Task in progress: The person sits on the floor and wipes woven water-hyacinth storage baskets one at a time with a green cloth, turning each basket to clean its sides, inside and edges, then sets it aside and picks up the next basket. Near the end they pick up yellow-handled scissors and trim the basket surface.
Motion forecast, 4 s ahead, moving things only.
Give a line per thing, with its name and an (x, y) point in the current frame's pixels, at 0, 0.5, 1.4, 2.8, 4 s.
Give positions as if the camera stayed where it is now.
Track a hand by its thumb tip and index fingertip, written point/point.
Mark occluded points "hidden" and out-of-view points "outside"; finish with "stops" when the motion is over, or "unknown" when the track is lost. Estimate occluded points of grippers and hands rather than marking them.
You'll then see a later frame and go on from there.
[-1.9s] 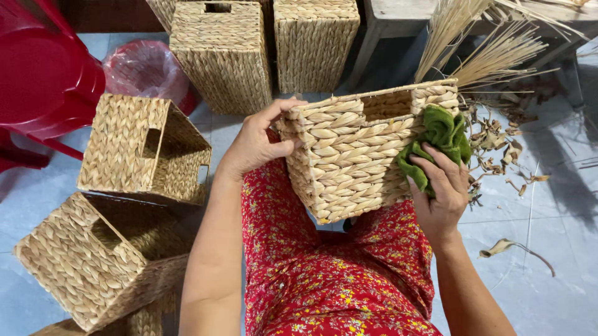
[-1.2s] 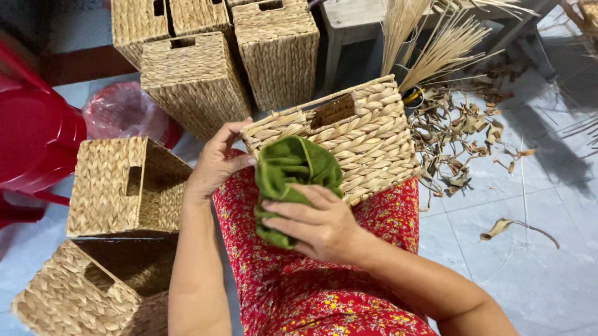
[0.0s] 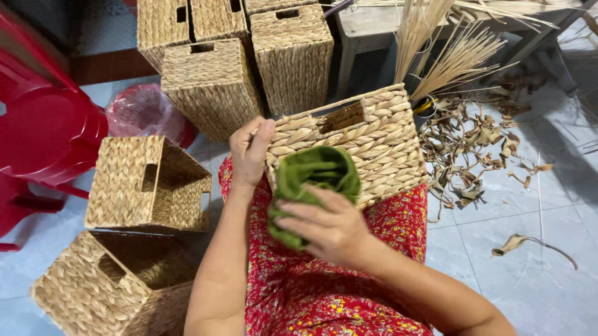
woven water-hyacinth basket: (348, 149) (340, 163) (337, 165) (340, 155) (336, 154)
green cloth: (313, 187) (410, 152) (412, 147) (280, 213) (273, 156)
left hand: (270, 123)/(267, 140) (277, 124)/(277, 140) (275, 126)/(273, 142) (258, 127)/(254, 146) (231, 129)/(240, 133)
right hand: (305, 231)/(286, 218) (381, 181)/(385, 164) (388, 177)/(393, 160) (278, 255)/(265, 244) (288, 214)/(283, 175)

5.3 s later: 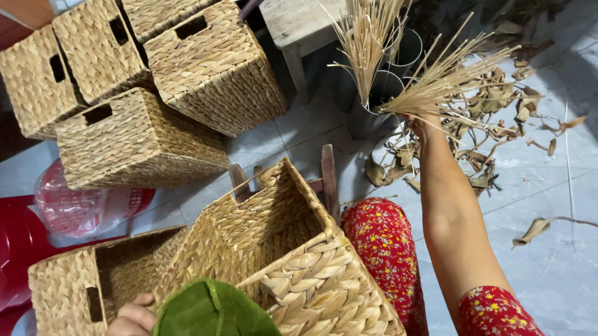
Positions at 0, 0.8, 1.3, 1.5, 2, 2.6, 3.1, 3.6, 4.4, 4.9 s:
woven water-hyacinth basket: (280, 266) (291, 329) outside outside outside outside outside outside outside (276, 328)
yellow-handled scissors: hidden (454, 254) outside outside outside outside outside outside (438, 169) (417, 121)
right hand: (415, 80)/(406, 88) (492, 249)/(460, 248) outside outside outside/(454, 335) outside outside outside (429, 162)/(427, 159) (407, 101)/(404, 109)

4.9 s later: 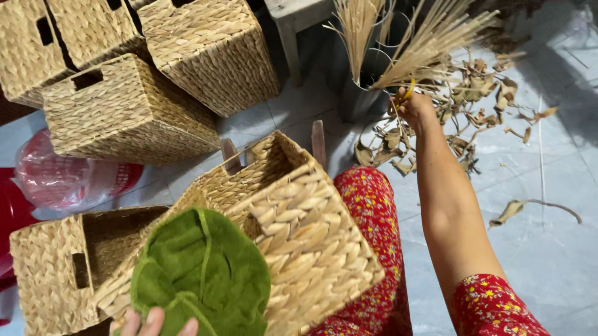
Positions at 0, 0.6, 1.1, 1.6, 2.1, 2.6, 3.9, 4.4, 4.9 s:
woven water-hyacinth basket: (268, 264) (266, 246) (257, 284) (241, 297) (261, 274) (226, 318) (265, 208) (261, 209) (260, 209)
green cloth: (206, 289) (210, 276) (203, 320) outside (418, 243) (432, 229) (387, 169) (387, 164) (387, 163)
yellow-handled scissors: (404, 95) (396, 99) (389, 102) stops
right hand: (394, 77)/(392, 85) (414, 116)/(408, 115) (338, 334)/(330, 283) outside (423, 251)/(427, 221) (449, 239)/(440, 205) (402, 180)/(392, 153) stops

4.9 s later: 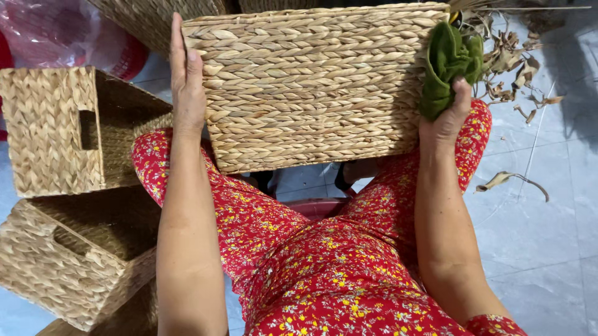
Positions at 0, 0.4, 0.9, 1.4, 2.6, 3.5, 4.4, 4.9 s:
green cloth: (450, 67) (427, 66) (269, 64) (355, 54) (233, 144) (238, 140) (222, 66) (432, 22)
left hand: (191, 51)/(175, 19) (194, 46)/(182, 15) (196, 44)/(184, 15) (196, 44)/(185, 14) (194, 44)/(183, 12) (195, 44)/(184, 13) (177, 38)/(189, 10) (181, 37)/(189, 10)
right hand: (461, 80)/(454, 57) (411, 80)/(449, 58) (286, 94)/(273, 75) (350, 82)/(341, 66) (261, 177)/(243, 168) (259, 176)/(245, 161) (239, 111)/(225, 89) (416, 44)/(422, 22)

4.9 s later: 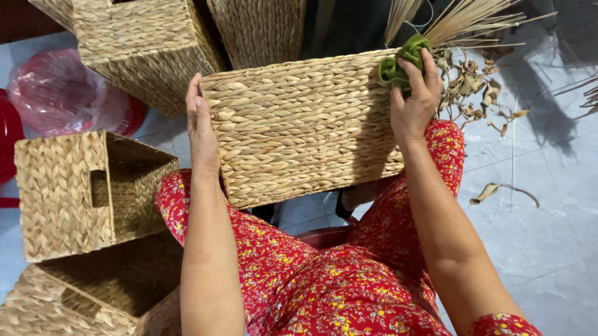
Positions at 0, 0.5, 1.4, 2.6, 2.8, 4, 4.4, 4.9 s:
green cloth: (404, 65) (223, 109) (248, 138) (296, 175) (392, 145) (364, 127) (257, 132) (391, 79)
left hand: (194, 99)/(198, 76) (192, 99)/(195, 78) (204, 98)/(196, 75) (205, 103)/(193, 79) (206, 101)/(196, 80) stops
right hand: (393, 83)/(395, 66) (238, 142)/(223, 125) (261, 162)/(249, 153) (310, 195)/(296, 188) (379, 167)/(374, 151) (355, 146)/(352, 130) (273, 153)/(252, 142) (376, 99)/(373, 78)

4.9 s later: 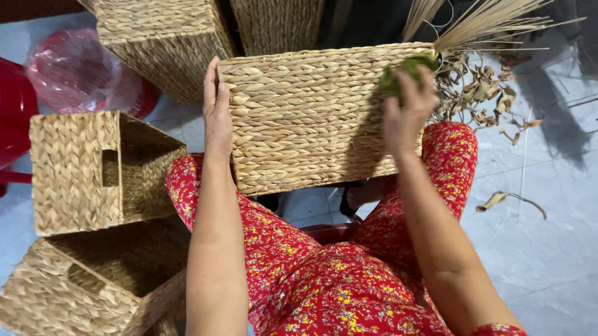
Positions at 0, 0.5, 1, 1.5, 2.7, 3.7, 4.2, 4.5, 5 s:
woven water-hyacinth basket: (322, 117) (323, 114) (328, 114) (329, 112) (324, 115) (319, 112) (326, 99) stops
green cloth: (406, 77) (331, 68) (358, 67) (289, 88) (383, 140) (256, 148) stops
left hand: (222, 82)/(215, 59) (222, 82)/(213, 58) (206, 79)/(216, 57) (197, 79)/(215, 55) (205, 85)/(215, 59) (210, 84)/(206, 63) (234, 65)/(213, 54) (239, 53)/(217, 50) (240, 56)/(217, 50)
right hand: (390, 96)/(390, 74) (341, 88)/(329, 71) (347, 87)/(340, 79) (306, 114)/(284, 99) (381, 164)/(374, 144) (448, 109)/(443, 103) (433, 55)/(435, 53) (435, 38)/(445, 23) (452, 25)/(451, 23)

